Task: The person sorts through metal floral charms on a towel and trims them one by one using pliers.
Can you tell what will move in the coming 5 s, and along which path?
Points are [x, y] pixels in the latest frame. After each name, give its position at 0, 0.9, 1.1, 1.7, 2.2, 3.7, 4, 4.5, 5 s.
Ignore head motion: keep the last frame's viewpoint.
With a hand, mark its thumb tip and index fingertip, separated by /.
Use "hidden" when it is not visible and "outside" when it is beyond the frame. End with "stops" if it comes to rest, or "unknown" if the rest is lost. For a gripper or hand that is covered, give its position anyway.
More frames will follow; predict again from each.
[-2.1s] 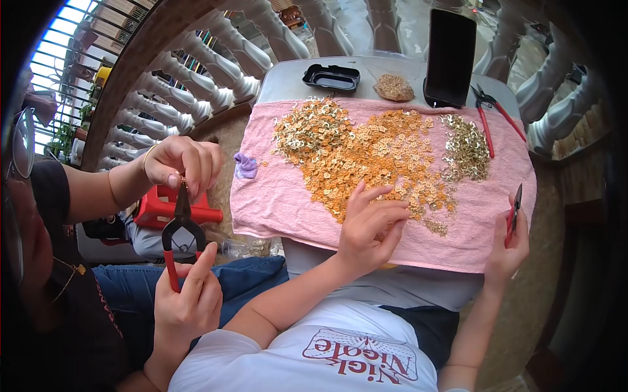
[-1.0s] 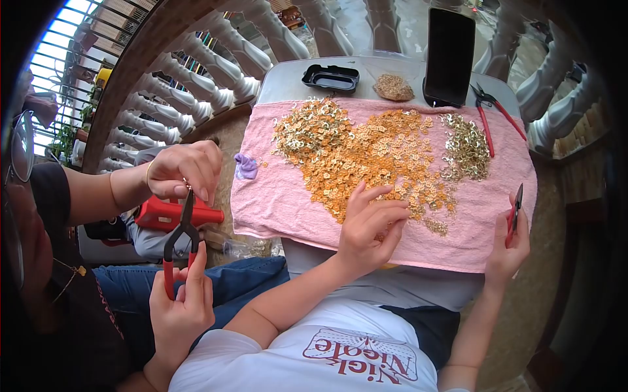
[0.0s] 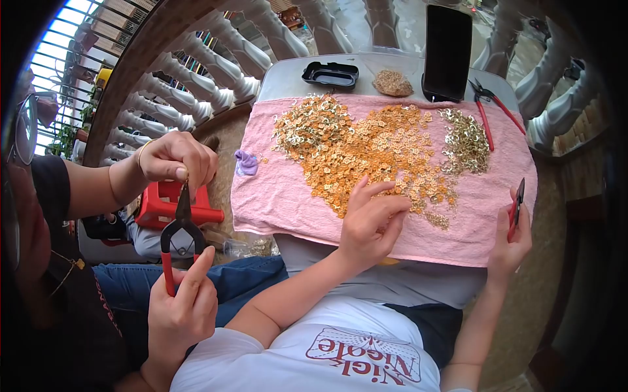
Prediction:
red-handled pliers with shiny silver jaws: [516, 211] [525, 208] [528, 207] [530, 207] [485, 228] [456, 228] [464, 235] [472, 229] [474, 230]
left hand: [399, 215]/[409, 207] [376, 202]/[378, 183] [371, 205]/[377, 186] [376, 206]/[380, 193] [387, 211]/[387, 200] [419, 215]/[425, 201] [416, 208]/[418, 198] [433, 205]/[436, 198] [428, 204]/[431, 195]
right hand: [501, 213]/[512, 191] [511, 217]/[517, 190] [515, 215]/[520, 188] [505, 218]/[515, 196] [483, 250]/[496, 217] [452, 258]/[467, 214] [457, 261]/[475, 220] [465, 256]/[483, 216] [463, 253]/[482, 219]

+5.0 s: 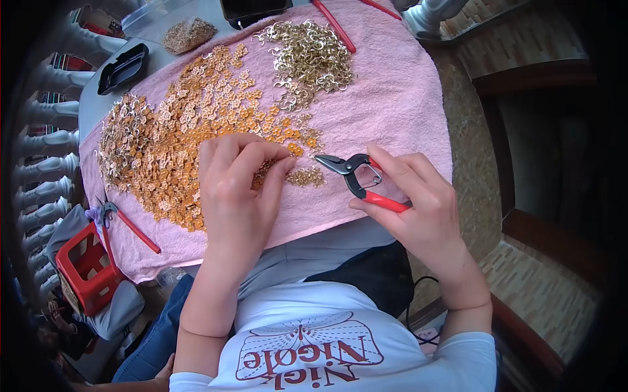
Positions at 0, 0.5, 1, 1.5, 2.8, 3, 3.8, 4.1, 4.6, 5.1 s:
red-handled pliers with shiny silver jaws: [362, 175] [360, 176] [359, 179] [342, 180] [341, 202] [367, 166] [380, 100] stops
red-handled pliers with long dark jaws: [109, 215] [109, 215] [109, 215] [109, 215] [109, 215] [109, 215] [101, 220] [89, 242] [410, 159] [315, 203]
orange metal flower charm: hidden hidden hidden hidden [284, 188] [278, 190] hidden hidden [293, 203] [261, 217]
left hand: [280, 165]/[276, 154] [268, 168]/[266, 158] [282, 175]/[281, 166] [277, 178]/[271, 166] [273, 194]/[286, 182] [264, 190]/[279, 180] [190, 350]/[188, 349] [168, 368]/[173, 372] [275, 209]/[284, 200] [245, 218]/[259, 209]
right hand: [363, 201]/[371, 151] [361, 201]/[370, 152] [361, 201]/[370, 156] [356, 204]/[355, 154] [338, 226]/[346, 171] [360, 186]/[383, 125] [119, 236]/[125, 227] [108, 258]/[115, 250] [429, 174]/[403, 129] [337, 201]/[314, 155]

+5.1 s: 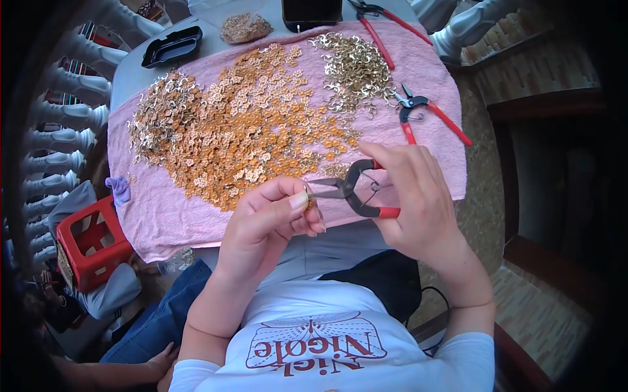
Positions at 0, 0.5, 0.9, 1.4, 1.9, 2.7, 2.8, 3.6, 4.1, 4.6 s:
red-handled pliers with long dark jaws: [365, 188] [359, 204] [358, 202] [381, 189] [363, 196] [369, 197] [371, 197] [372, 194] [378, 198] [369, 204]
right hand: [376, 194]/[365, 150] [361, 200]/[364, 170] [367, 204]/[361, 173] [384, 190]/[382, 151] [375, 196]/[372, 161] [387, 186]/[390, 151] [390, 185]/[395, 151] [405, 181]/[401, 148] [396, 193]/[395, 151] [387, 200]/[386, 164]

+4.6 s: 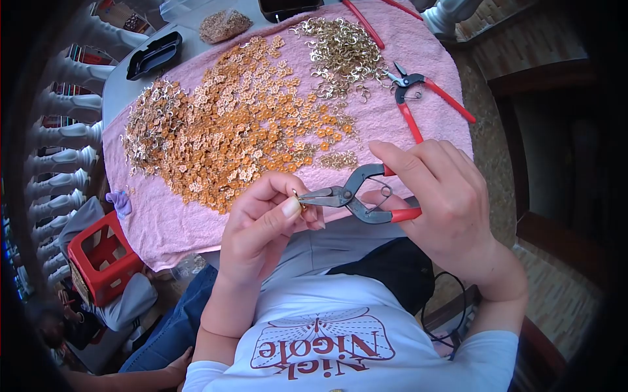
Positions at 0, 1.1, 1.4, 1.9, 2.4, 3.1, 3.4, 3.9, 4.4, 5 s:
red-handled pliers with shiny silver jaws: [412, 90] [412, 90] [412, 90] [412, 90] [417, 94] [422, 162] [415, 170] [400, 163] [402, 169] [383, 202]
red-handled pliers with long dark jaws: [368, 194] [435, 124] [404, 114] outside [369, 6] hidden hidden hidden hidden hidden
orange metal flower charm: [300, 204] [152, 134] hidden hidden hidden hidden hidden hidden hidden hidden
left hand: [289, 204]/[300, 194] [152, 148]/[156, 127] [154, 169]/[139, 147] [259, 203]/[259, 180] [300, 155]/[305, 134] [278, 166]/[280, 145] [291, 208]/[296, 185] [295, 204]/[310, 190] [327, 220]/[338, 202] [308, 193]/[307, 168]
right hand: [388, 188]/[382, 149] [401, 164]/[428, 90] [400, 144]/[420, 75] [359, 4]/outside [428, 132]/[443, 83] [438, 190]/[424, 148] [431, 191]/[418, 152] [427, 179]/[407, 141] [427, 192]/[407, 149] [408, 214]/[385, 174]

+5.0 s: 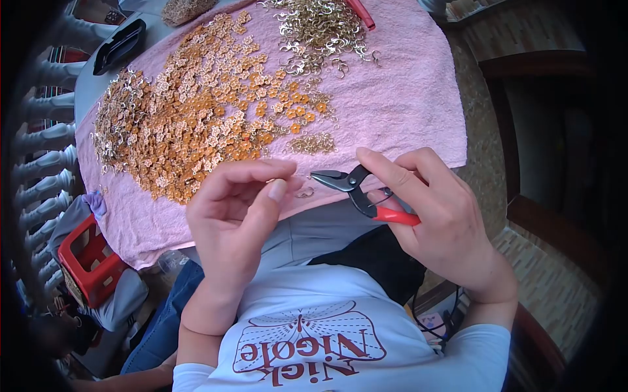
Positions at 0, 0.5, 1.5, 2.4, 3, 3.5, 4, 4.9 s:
red-handled pliers with shiny silver jaws: [366, 190] [369, 191] [356, 192] [350, 180] [355, 180] [330, 179] [328, 177] [347, 187]
orange metal flower charm: hidden hidden [269, 191] [268, 185] [264, 153] [266, 158] [266, 158] [262, 169]
gold earring hook: [304, 193] [308, 192] [296, 184] [293, 168] hidden hidden hidden [276, 178]
left hand: [276, 184]/[274, 155] [283, 211]/[292, 193] [284, 195]/[288, 192] [281, 181]/[282, 174] [259, 160]/[264, 143] [260, 167]/[254, 153] [267, 180]/[258, 162] [253, 177]/[269, 170]
right hand: [395, 204]/[367, 159] [398, 204]/[374, 166] [388, 202]/[364, 160] [383, 191]/[357, 149] [372, 186]/[353, 142] [361, 191]/[333, 142] [362, 192]/[334, 143] [350, 199]/[336, 141]

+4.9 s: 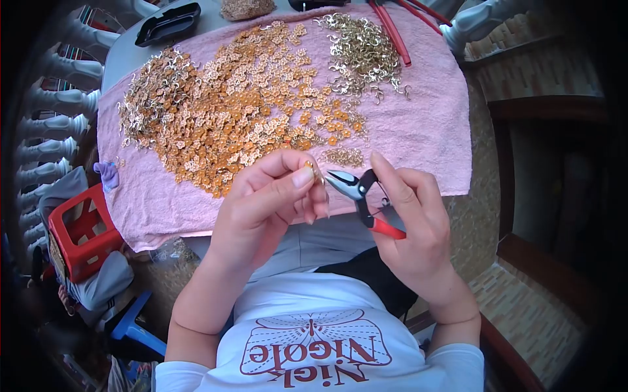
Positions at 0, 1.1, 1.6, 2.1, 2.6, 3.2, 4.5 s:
red-handled pliers with shiny silver jaws: [371, 198] [369, 203] [364, 204] [367, 209] [367, 211] [425, 169] [403, 139]
orange metal flower charm: [310, 169] [316, 187] [315, 186] [318, 194] [316, 195] [142, 87] hidden
gold earring hook: [321, 178] [325, 205] [323, 202] [329, 206] [324, 206] hidden hidden
left hand: [302, 173]/[316, 171] [309, 189]/[318, 192] [308, 192]/[321, 189] [317, 205]/[323, 192] [318, 204]/[320, 193] [152, 104]/[147, 93] [249, 132]/[248, 119]
right hand: [372, 210]/[374, 157] [377, 199]/[365, 164] [363, 203]/[359, 166] [363, 207]/[358, 170] [372, 212]/[357, 179] [411, 186]/[424, 138] [422, 156]/[414, 117]

